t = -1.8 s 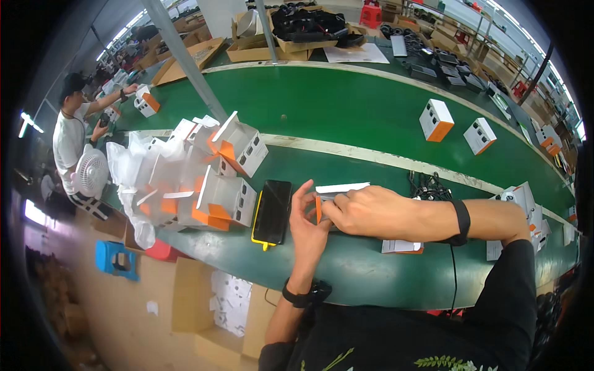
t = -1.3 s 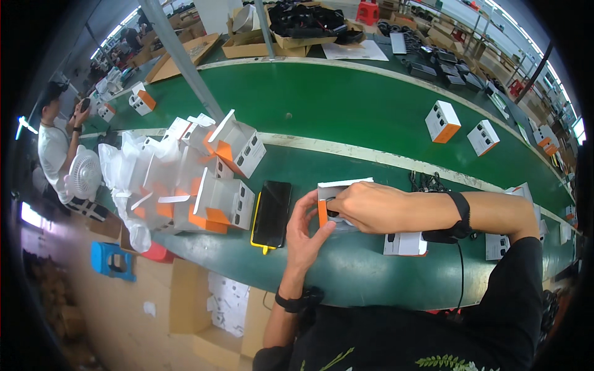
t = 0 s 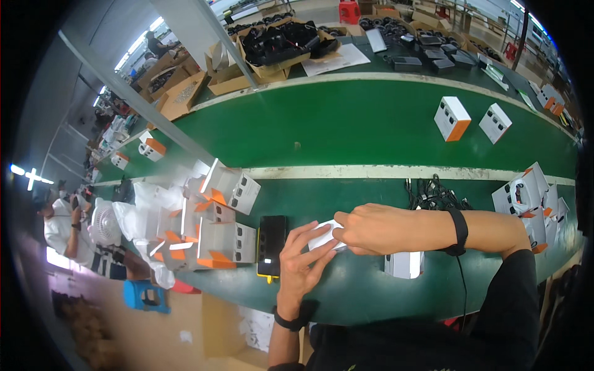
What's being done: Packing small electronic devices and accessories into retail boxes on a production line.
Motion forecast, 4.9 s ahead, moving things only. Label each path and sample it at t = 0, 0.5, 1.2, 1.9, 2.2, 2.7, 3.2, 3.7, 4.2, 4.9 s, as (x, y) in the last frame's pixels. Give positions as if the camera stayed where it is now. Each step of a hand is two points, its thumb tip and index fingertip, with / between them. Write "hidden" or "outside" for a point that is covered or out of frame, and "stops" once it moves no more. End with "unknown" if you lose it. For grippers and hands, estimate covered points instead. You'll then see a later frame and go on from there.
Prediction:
white and orange retail box: (327, 237) (335, 230) (322, 236) (448, 114) (460, 122) stops
white and orange retail box: (404, 264) (404, 264) (404, 264) (404, 264) (397, 248) (380, 248) (370, 241) (369, 237) (372, 239) (384, 244)
bundled black USB cable: hidden hidden hidden hidden hidden (469, 200) (471, 225) (364, 234) hidden hidden
left hand: (336, 252)/(338, 239) (320, 258)/(328, 246) (317, 256)/(329, 242) (386, 290)/(369, 226) (396, 277)/(383, 208) (377, 268)/(358, 226) (362, 248)/(349, 216) (358, 247)/(350, 218) (351, 241)/(352, 225) (376, 262)/(383, 249)
right hand: (359, 247)/(356, 237) (353, 247)/(354, 242) (354, 250)/(339, 232) (441, 129)/(445, 111) (451, 195)/(456, 187) (470, 202)/(473, 188) (472, 230)/(481, 224) (385, 248)/(381, 235) (371, 253)/(366, 238) (407, 258)/(408, 246)

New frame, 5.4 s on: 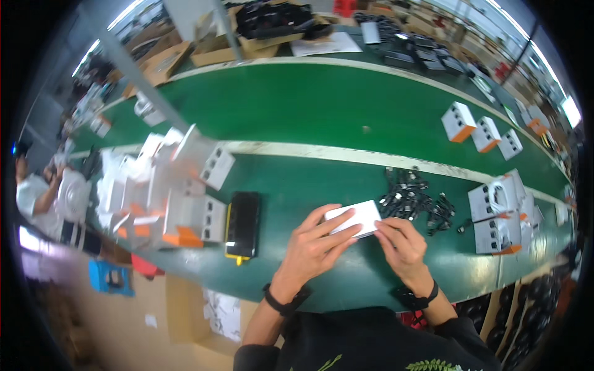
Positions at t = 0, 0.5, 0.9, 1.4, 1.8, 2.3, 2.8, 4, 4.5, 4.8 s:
white and orange retail box: (354, 220) (354, 219) (355, 218) (353, 215) (355, 211) (426, 115) (498, 133) stops
left hand: (353, 240)/(362, 225) (345, 242)/(361, 228) (340, 246)/(352, 228) (335, 240)/(339, 222) (331, 234)/(336, 225) (323, 261)/(329, 240) (302, 271)/(303, 254) (241, 280)/(221, 288) (233, 290)/(230, 295) (237, 281)/(215, 286)
right hand: (379, 233)/(381, 223) (379, 238)/(380, 227) (373, 242)/(366, 226) (374, 241)/(356, 225) (363, 240)/(352, 221) (430, 123)/(435, 111) (438, 207)/(445, 188) (304, 303)/(283, 303) (307, 305)/(291, 307) (292, 304)/(276, 304)

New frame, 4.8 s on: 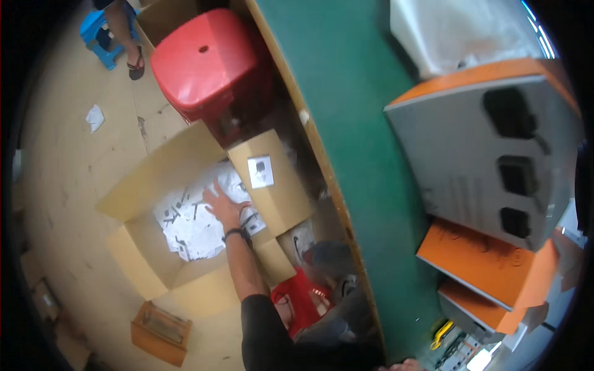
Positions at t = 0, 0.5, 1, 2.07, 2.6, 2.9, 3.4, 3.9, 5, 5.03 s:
white and orange retail box: (568, 170) (568, 170) (568, 170) (568, 170) (537, 181) (528, 250) (464, 352) (471, 351) (464, 360) (464, 360)
white foam bag: (226, 185) (242, 192) hidden hidden hidden hidden hidden hidden hidden hidden
bundled black USB cable: hidden hidden hidden hidden (451, 332) (461, 341) outside hidden hidden hidden
left hand: (247, 204)/(217, 183) (247, 202)/(243, 194) (91, 272)/(62, 191) (527, 274)/(551, 243) (519, 173)/(540, 142) (517, 246)/(543, 218) (448, 366)/(472, 345) (456, 353)/(480, 337) (442, 363)/(455, 359) (441, 363)/(455, 359)
right hand: outside/(378, 368) outside/(383, 370) (364, 362)/(355, 354) (460, 352)/(462, 348) (452, 335)/(453, 332) (463, 344)/(462, 342) outside (455, 355)/(463, 349) (451, 363)/(461, 359) (451, 364)/(462, 359)

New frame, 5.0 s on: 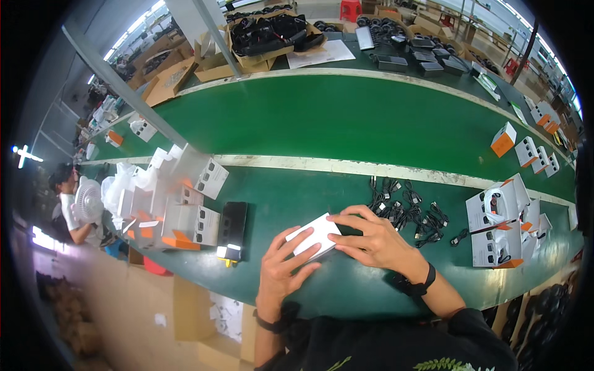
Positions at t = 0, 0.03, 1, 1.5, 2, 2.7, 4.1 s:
white and orange retail box: (314, 238) (314, 238) (489, 120) stops
white and orange retail box: (497, 248) (497, 248) (497, 248) (494, 244) (415, 272) (319, 260) (317, 259)
bundled black USB cable: (459, 237) (459, 237) (459, 237) (459, 237) (459, 237) (458, 238) (329, 259)
left hand: (319, 262)/(321, 246) (319, 262)/(321, 245) (326, 259)/(327, 235) (343, 266)/(346, 240) (363, 293)/(350, 231) (330, 279)/(303, 239) (307, 252)/(302, 238)
right hand: (345, 249)/(337, 235) (344, 250)/(337, 234) (474, 236)/(489, 236) (479, 258)/(498, 263) (415, 290)/(432, 258) (462, 257)/(459, 244) (335, 283)/(331, 266)

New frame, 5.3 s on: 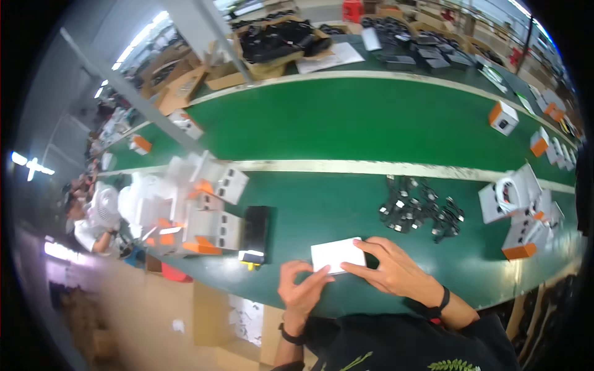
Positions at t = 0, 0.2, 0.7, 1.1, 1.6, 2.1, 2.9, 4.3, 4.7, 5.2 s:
white and orange retail box: (338, 256) (335, 257) (333, 259) (326, 261) (408, 153) (500, 127) stops
white and orange retail box: (504, 197) (504, 197) (504, 197) (504, 197) (504, 197) (504, 197) (499, 203) (337, 267) (331, 260) (332, 258)
bundled black USB cable: hidden hidden hidden hidden hidden hidden hidden (462, 215) (325, 268) hidden
left hand: (335, 278)/(332, 267) (326, 274)/(325, 265) (322, 279)/(329, 261) (325, 273)/(331, 264) (320, 278)/(317, 268) (319, 273)/(320, 264) (344, 272)/(349, 265) (333, 273)/(304, 246) (335, 266)/(301, 243) (327, 261)/(320, 244)
right hand: (369, 272)/(351, 263) (371, 273)/(347, 264) (371, 277)/(346, 269) (362, 272)/(343, 265) (408, 165)/(404, 146) (490, 188)/(502, 188) (494, 221)/(517, 213) (468, 212)/(471, 204) (345, 285)/(339, 274) (354, 277)/(347, 263)

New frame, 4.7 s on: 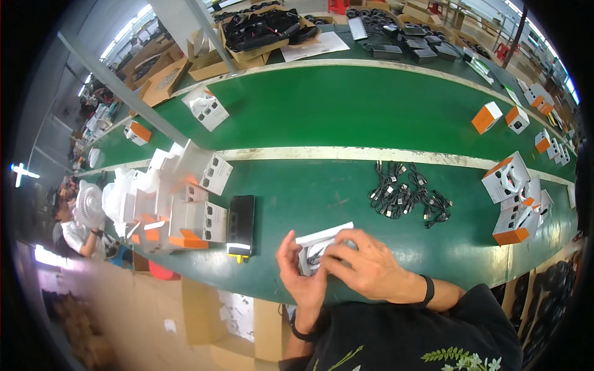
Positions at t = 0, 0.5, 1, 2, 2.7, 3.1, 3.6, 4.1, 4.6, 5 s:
white and orange retail box: (323, 249) (324, 246) (335, 252) (457, 123) (476, 116) stops
white and orange retail box: (206, 108) (206, 108) (206, 108) (206, 108) (249, 103) (315, 203) (313, 227) (309, 217) (309, 210) (314, 211)
bundled black USB cable: hidden hidden hidden hidden (440, 208) (418, 181) (352, 236) (317, 219) hidden hidden
left hand: (326, 255)/(290, 234) (317, 251)/(309, 234) (332, 274)/(332, 257) (322, 249)/(311, 220) (262, 118)/(243, 111) (324, 227)/(302, 199) (317, 225)/(296, 201) (299, 235)/(296, 206) (325, 209)/(319, 200) (320, 222)/(316, 204)
right hand: (339, 274)/(332, 263) (346, 266)/(339, 251) (360, 267)/(364, 250) (459, 133)/(466, 119) (441, 212)/(444, 201) (420, 183)/(420, 174) (367, 237)/(367, 226) (333, 227)/(317, 212) (335, 220)/(335, 205) (340, 232)/(333, 213)

